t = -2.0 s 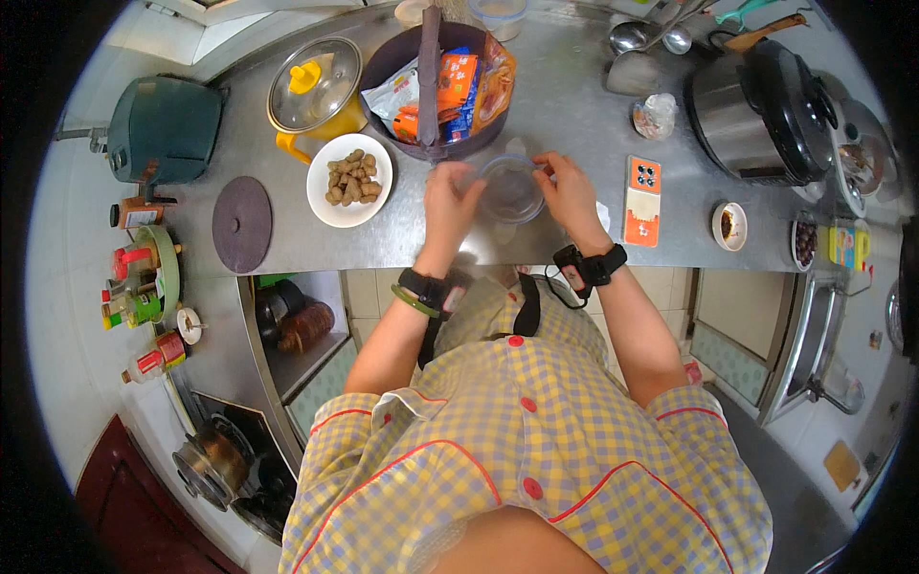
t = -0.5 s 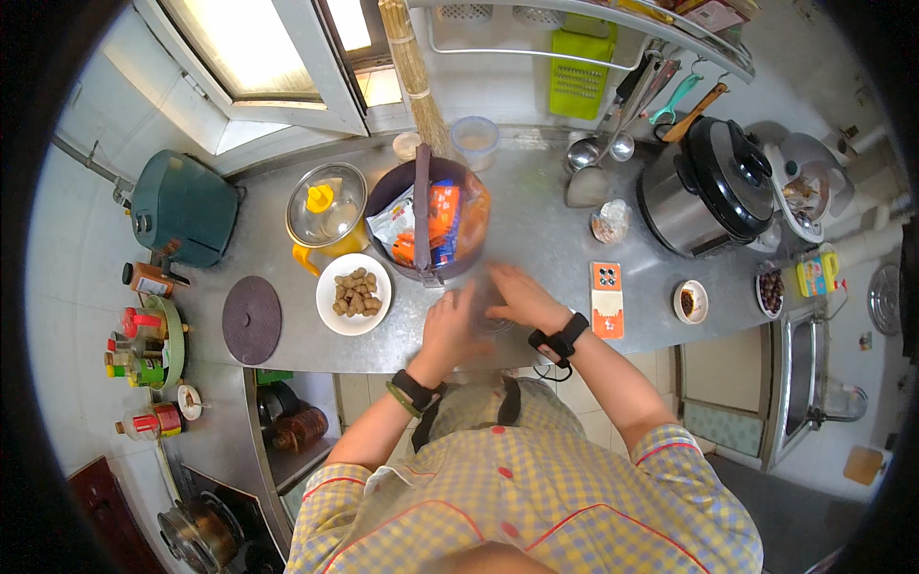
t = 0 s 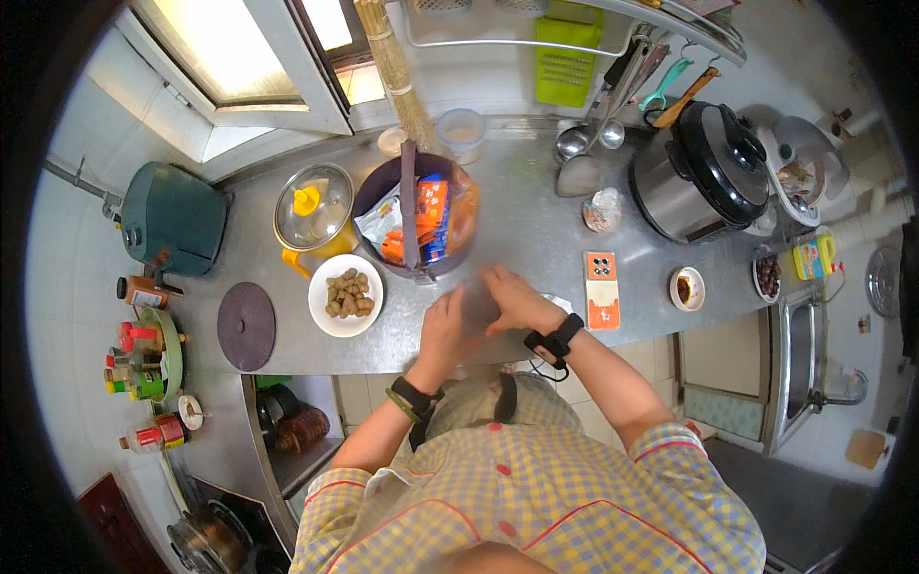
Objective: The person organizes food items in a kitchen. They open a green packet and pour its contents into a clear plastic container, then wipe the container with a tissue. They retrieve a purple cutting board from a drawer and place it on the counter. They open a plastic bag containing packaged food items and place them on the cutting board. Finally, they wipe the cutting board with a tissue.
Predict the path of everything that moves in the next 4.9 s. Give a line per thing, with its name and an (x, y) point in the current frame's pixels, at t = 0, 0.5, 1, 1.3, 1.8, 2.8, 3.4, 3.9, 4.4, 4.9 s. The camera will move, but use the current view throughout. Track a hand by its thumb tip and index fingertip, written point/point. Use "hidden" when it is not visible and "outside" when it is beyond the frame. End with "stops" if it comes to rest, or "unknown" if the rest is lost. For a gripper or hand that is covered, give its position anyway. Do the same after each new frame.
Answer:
clear plastic container with lid: (477, 304) (515, 249) (519, 142) (511, 137) stops
round purple woven-pattern lid: (246, 326) (246, 326) (246, 326) (246, 326) (246, 326) (249, 422) (474, 380) (445, 424) (463, 437) (455, 436)
white tissue: (560, 304) (560, 304) (560, 304) (560, 304) (557, 305) (535, 323) (469, 448) (481, 452) (447, 483) (433, 468)
left hand: (483, 335)/(462, 282) (469, 328)/(458, 288) (435, 348)/(424, 327) (418, 348)/(409, 328) (266, 357)/(263, 365) (250, 453)/(246, 440) (454, 402)/(466, 404) (380, 438)/(401, 414) (403, 438)/(429, 427) (392, 440)/(417, 429)
right hand: (492, 334)/(481, 267) (509, 278)/(531, 210) (500, 158)/(544, 126) (503, 187)/(518, 159) (567, 306)/(569, 289) (554, 305)/(547, 293) (487, 436)/(465, 413) (505, 429)/(488, 415) (459, 433)/(447, 410) (427, 438)/(437, 394)

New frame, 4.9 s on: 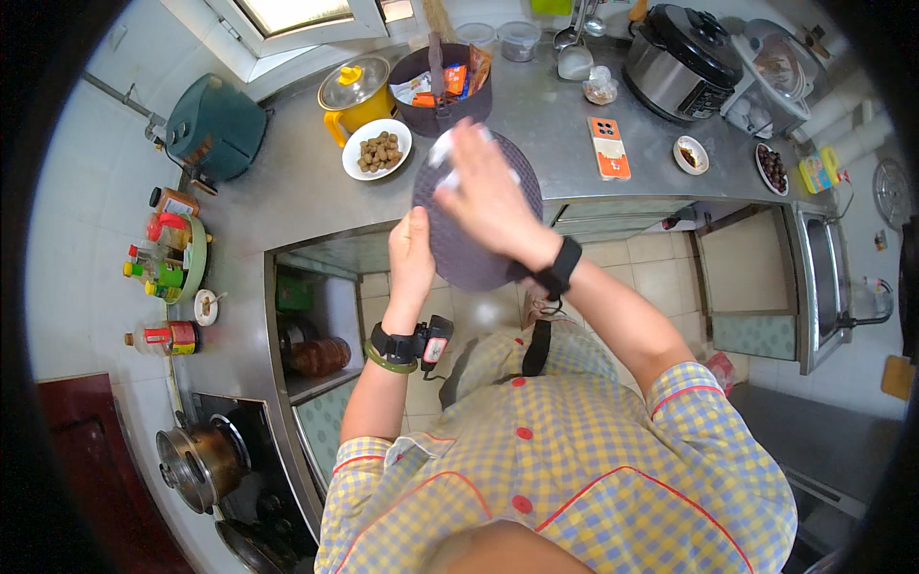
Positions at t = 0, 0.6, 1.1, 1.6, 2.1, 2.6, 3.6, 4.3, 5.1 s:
round purple woven-pattern lid: (474, 215) (438, 184) (429, 206) (419, 206) (429, 200) (406, 214) (446, 229) (419, 205) (411, 219)
white tissue: (448, 155) (432, 260) (454, 200) (420, 188) (426, 253) (450, 225) (498, 191) (487, 240) (484, 242)
left hand: (410, 206)/(436, 215) (352, 215)/(387, 202) (348, 223)/(377, 203) (343, 237)/(371, 215) (349, 240)/(377, 226) (334, 248)/(364, 226) (355, 254)/(389, 243) (349, 255)/(377, 265) (325, 249)/(344, 239)
right hand: (445, 204)/(456, 143) (453, 320)/(427, 259) (458, 253)/(466, 186) (456, 224)/(437, 183) (444, 298)/(412, 275) (462, 274)/(436, 248) (501, 158)/(489, 156) (499, 181)/(485, 187) (486, 213)/(474, 211)

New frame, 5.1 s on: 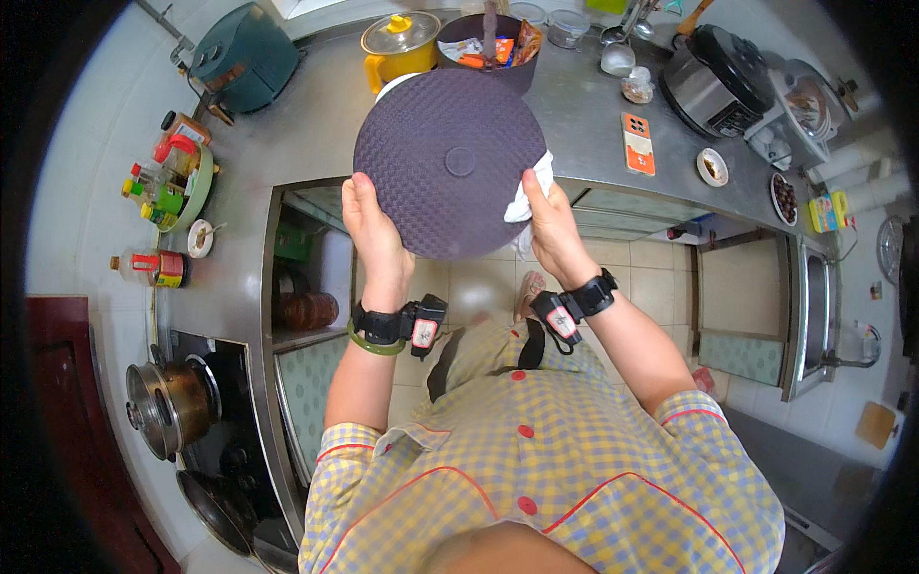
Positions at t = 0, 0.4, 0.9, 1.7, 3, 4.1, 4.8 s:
round purple woven-pattern lid: (451, 162) (448, 163) (471, 130) (502, 223) (454, 146) (483, 157) (500, 148)
white tissue: (528, 192) (560, 146) (485, 183) (530, 157) (504, 160) (486, 200) (566, 134)
left hand: (356, 175)/(377, 169) (377, 186)/(394, 187) (404, 173)/(416, 167) (447, 189)/(454, 195) (394, 179)/(410, 173) (407, 199)/(418, 192) (441, 142)/(452, 145)
right hand: (527, 170)/(512, 168) (542, 155)/(542, 161) (478, 248)/(461, 203) (529, 149)/(531, 146) (499, 215)/(500, 166) (488, 282)/(468, 241) (568, 127)/(574, 109)

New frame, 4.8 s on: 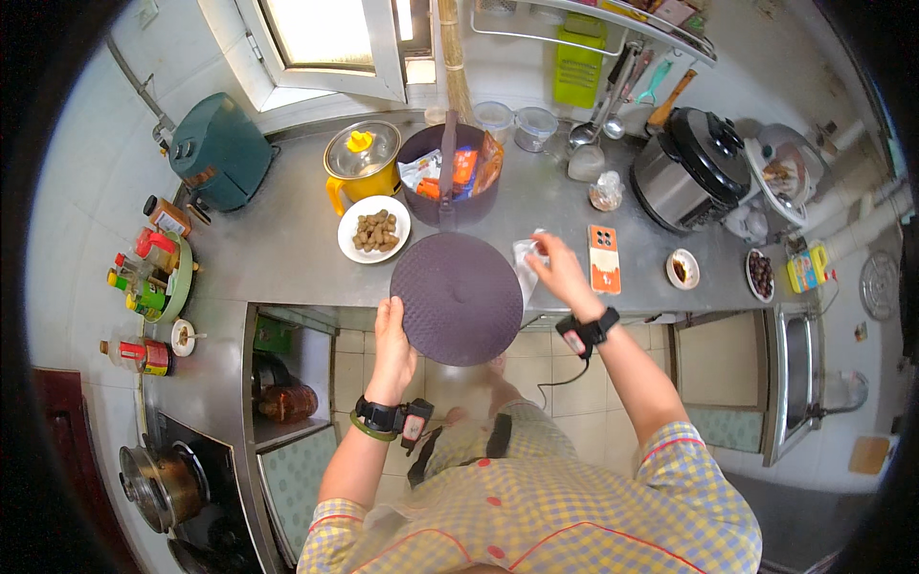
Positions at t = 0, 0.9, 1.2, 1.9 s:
round purple woven-pattern lid: (455, 298) (578, 209) (581, 215) (504, 172)
white tissue: (527, 264) (525, 245) stops
orange-brown snack packet: (488, 162) (489, 160) (461, 156) (420, 153)
left hand: (397, 295)/(409, 296) (516, 201)/(512, 183) (501, 204)/(474, 174) (437, 187)/(433, 178)
right hand: (528, 261)/(535, 237) (588, 220)/(597, 205) (592, 225)/(602, 211) (511, 171)/(513, 155)

